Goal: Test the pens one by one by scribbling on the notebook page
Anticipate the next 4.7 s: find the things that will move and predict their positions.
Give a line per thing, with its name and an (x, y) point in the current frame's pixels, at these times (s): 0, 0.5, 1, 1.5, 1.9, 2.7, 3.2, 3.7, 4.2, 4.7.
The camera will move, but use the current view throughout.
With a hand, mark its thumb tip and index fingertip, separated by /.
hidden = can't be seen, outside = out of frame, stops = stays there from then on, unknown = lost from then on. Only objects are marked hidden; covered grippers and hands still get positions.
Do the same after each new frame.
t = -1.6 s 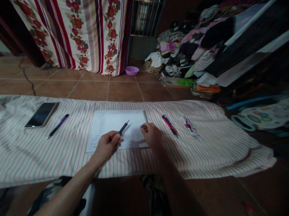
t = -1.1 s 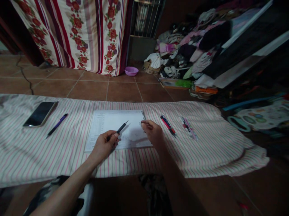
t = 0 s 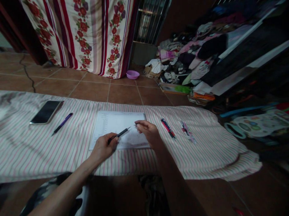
small silver pen tip: (135, 125) (135, 126) (134, 128) (132, 129) (131, 130) stops
right hand: (137, 126)/(135, 124) (136, 127)/(134, 125) (135, 128)/(132, 127) (133, 129)/(131, 128) (132, 130)/(130, 128) (132, 131)/(131, 130) (131, 131)/(130, 131) (131, 130)/(131, 133) (131, 129)/(130, 132) (131, 129)/(130, 130)

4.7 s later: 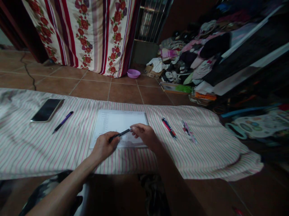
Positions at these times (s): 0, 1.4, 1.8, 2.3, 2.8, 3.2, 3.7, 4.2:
black pen: (121, 134) (126, 129) (129, 128) (131, 130) (132, 129) (130, 129) (130, 129) (134, 137)
left hand: (119, 137)/(121, 136) (120, 134)/(122, 129) (124, 134)/(127, 136) (129, 137)/(130, 136) (128, 136)/(130, 138) (128, 136)/(129, 137) (129, 135)/(129, 141) (132, 146)/(133, 149)
right hand: (132, 128)/(130, 129) (131, 126)/(130, 125) (133, 126)/(130, 122) (134, 127)/(134, 126) (134, 127)/(131, 124) (132, 127)/(131, 125) (131, 128)/(131, 127) (136, 135)/(134, 132)

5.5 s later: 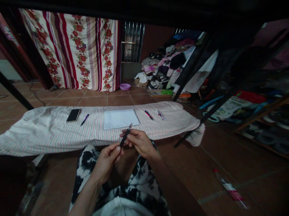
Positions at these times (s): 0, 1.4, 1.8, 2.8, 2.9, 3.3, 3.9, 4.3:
right hand: (127, 135)/(123, 132) (122, 135)/(123, 135) (123, 135)/(120, 131) (122, 136)/(119, 133) (123, 135)/(119, 131) (120, 137)/(122, 135) stops

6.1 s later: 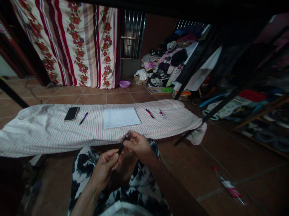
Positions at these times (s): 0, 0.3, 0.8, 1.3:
right hand: (122, 142)/(123, 140) (124, 141)/(121, 138) (124, 141)/(119, 138) (123, 143)/(120, 134)

